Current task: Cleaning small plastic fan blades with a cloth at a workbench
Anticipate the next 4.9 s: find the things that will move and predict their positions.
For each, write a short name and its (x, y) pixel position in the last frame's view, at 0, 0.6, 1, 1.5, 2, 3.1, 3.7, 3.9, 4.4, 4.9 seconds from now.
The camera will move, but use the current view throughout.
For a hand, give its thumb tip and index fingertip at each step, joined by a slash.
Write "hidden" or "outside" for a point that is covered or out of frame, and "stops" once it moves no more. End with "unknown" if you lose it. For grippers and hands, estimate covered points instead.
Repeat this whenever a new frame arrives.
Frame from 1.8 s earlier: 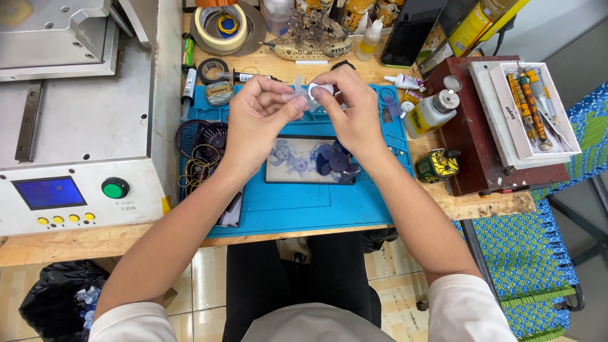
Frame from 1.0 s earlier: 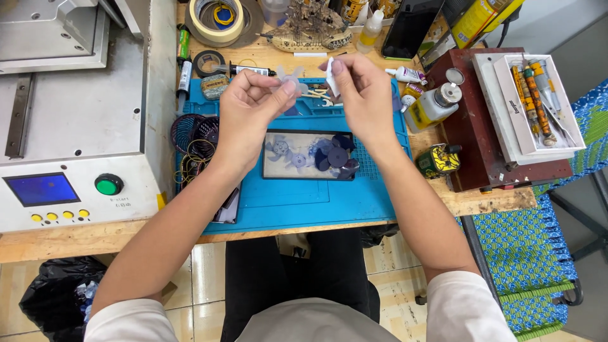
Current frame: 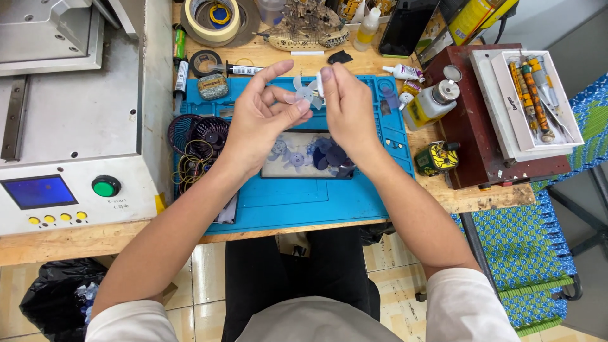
small white cloth: (320, 85) (310, 84) (306, 90) (309, 85) (329, 73) (319, 73) (313, 92) stops
small clear fan blade: (305, 93) (293, 88) (293, 89) (286, 82) (283, 81) (292, 85) (294, 86) (293, 86) (298, 91) (296, 90)
left hand: (304, 105)/(293, 71) (296, 96)/(283, 66) (300, 98)/(284, 71) (295, 93)/(275, 67) (291, 91)/(267, 69) (295, 95)/(275, 91) (295, 93)/(276, 93) (296, 93)/(277, 90) (304, 104)/(294, 66) (304, 105)/(293, 69)
right hand: (327, 71)/(333, 94) (309, 86)/(304, 77) (309, 83)/(306, 92) (310, 81)/(304, 73) (338, 67)/(330, 77) (327, 67)/(311, 56) (311, 86)/(313, 83) (305, 89)/(305, 81) (312, 84)/(310, 93) (309, 86)/(306, 83)

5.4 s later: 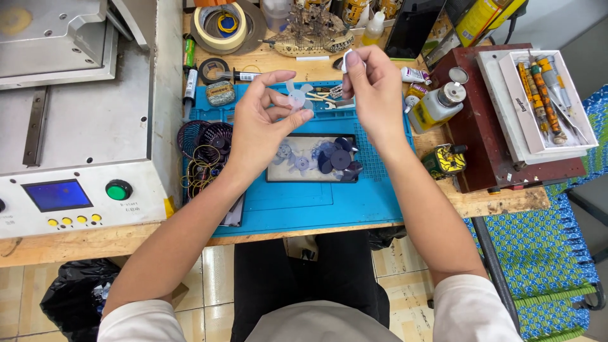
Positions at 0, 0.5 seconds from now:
small white cloth: (346, 63) (311, 96)
right hand: (353, 52)/(342, 66) (309, 89)/(304, 91)

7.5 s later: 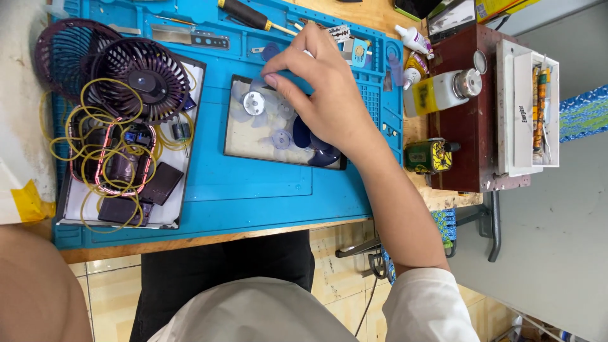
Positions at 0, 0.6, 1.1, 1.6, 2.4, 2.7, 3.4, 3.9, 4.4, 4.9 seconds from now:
small white cloth: (308, 54) (294, 52) (282, 70) (335, 48) (327, 31) (318, 54) (303, 61) (303, 70) (356, 21) (302, 68)
translucent blue fan blade: (254, 103) (254, 103) (252, 115) (289, 51) (287, 58) (286, 59) (285, 67) (283, 70) (285, 49) (287, 62)
right hand: (266, 76)/(267, 74) (254, 85)/(244, 69) (254, 102)/(244, 97) (311, 42)/(316, 35) (342, 25)/(339, 3) (339, 25)/(310, 27) (303, 53)/(293, 59) (307, 54)/(303, 71) (362, 14)/(344, 19) (313, 44)/(307, 75)

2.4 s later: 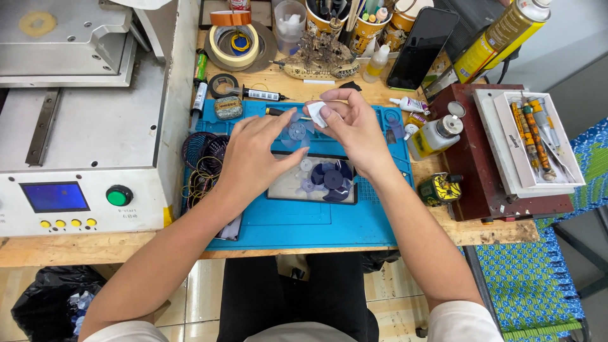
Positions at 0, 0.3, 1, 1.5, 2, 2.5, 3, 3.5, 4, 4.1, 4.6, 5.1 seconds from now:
small white cloth: (316, 113) (315, 126) (308, 131) (306, 136) (333, 104) (307, 135) (311, 119) (316, 123) (315, 119) (306, 122) (305, 129) (313, 121)
right hand: (322, 108)/(323, 98) (321, 109)/(309, 113) (306, 127)/(303, 131) (305, 127)/(307, 137) (335, 100)/(326, 105) (309, 121)/(313, 139) (315, 115)/(306, 118) (316, 109)/(317, 130) (323, 107)/(319, 103) (315, 115)/(313, 110) (308, 125)/(302, 121) (317, 112)/(317, 120)

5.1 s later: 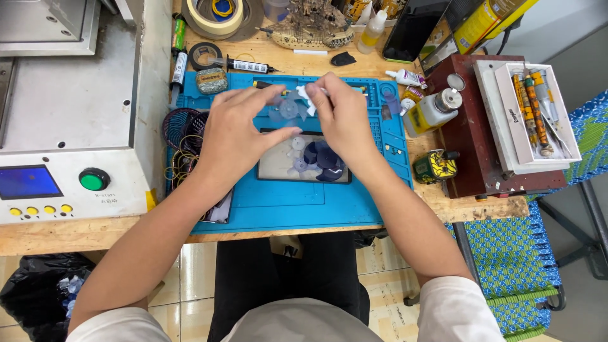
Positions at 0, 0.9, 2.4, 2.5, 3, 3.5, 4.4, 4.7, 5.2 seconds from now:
small white cloth: (308, 96) (307, 98) (302, 117) (300, 120) (300, 115) (309, 103) (314, 104) (312, 117) (320, 138)
translucent blue fan blade: (288, 109) (304, 100) (295, 116) (291, 115) (288, 113) (276, 105) (278, 113) (276, 122) (298, 166)
left hand: (293, 132)/(286, 87) (291, 119)/(274, 81) (288, 134)/(284, 90) (289, 132)/(280, 92) (291, 129)/(276, 92) (291, 117)/(264, 86) (295, 132)/(280, 90) (300, 137)/(280, 93) (240, 184)/(210, 158)
right hand: (312, 86)/(311, 95) (302, 92)/(301, 95) (300, 113)/(294, 116) (300, 116)/(293, 119) (301, 100)/(299, 121) (307, 90)/(312, 126) (315, 89)/(308, 113) (299, 113)/(303, 127) (302, 152)/(324, 155)

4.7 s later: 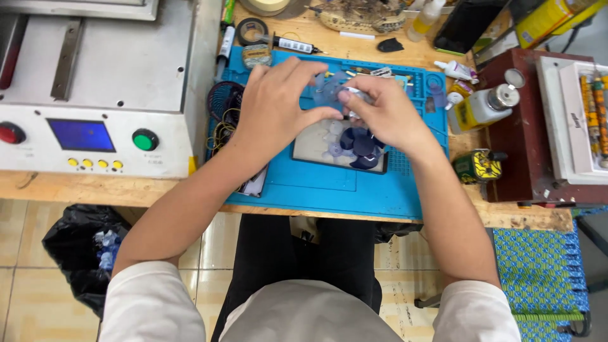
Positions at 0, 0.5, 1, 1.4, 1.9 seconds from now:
small white cloth: (352, 98) (357, 122) (335, 119) (344, 123) (346, 131)
translucent blue fan blade: (331, 91) (340, 143) (358, 163) stops
shallow black-rimmed tray of fan blades: (340, 143) (340, 143) (343, 140) (357, 147) (359, 161)
white tray of fan grilles and rubber bands: (230, 139) (230, 139) (252, 141) (250, 142) (286, 143)
left hand: (339, 118)/(325, 70) (276, 157)/(251, 128) (270, 191)/(207, 161) (272, 190)/(216, 159) (306, 190)/(256, 156)
right hand: (340, 93)/(342, 108) (337, 134)/(358, 140) (334, 174)/(340, 128) (350, 179)/(351, 133) (344, 184)/(350, 142)

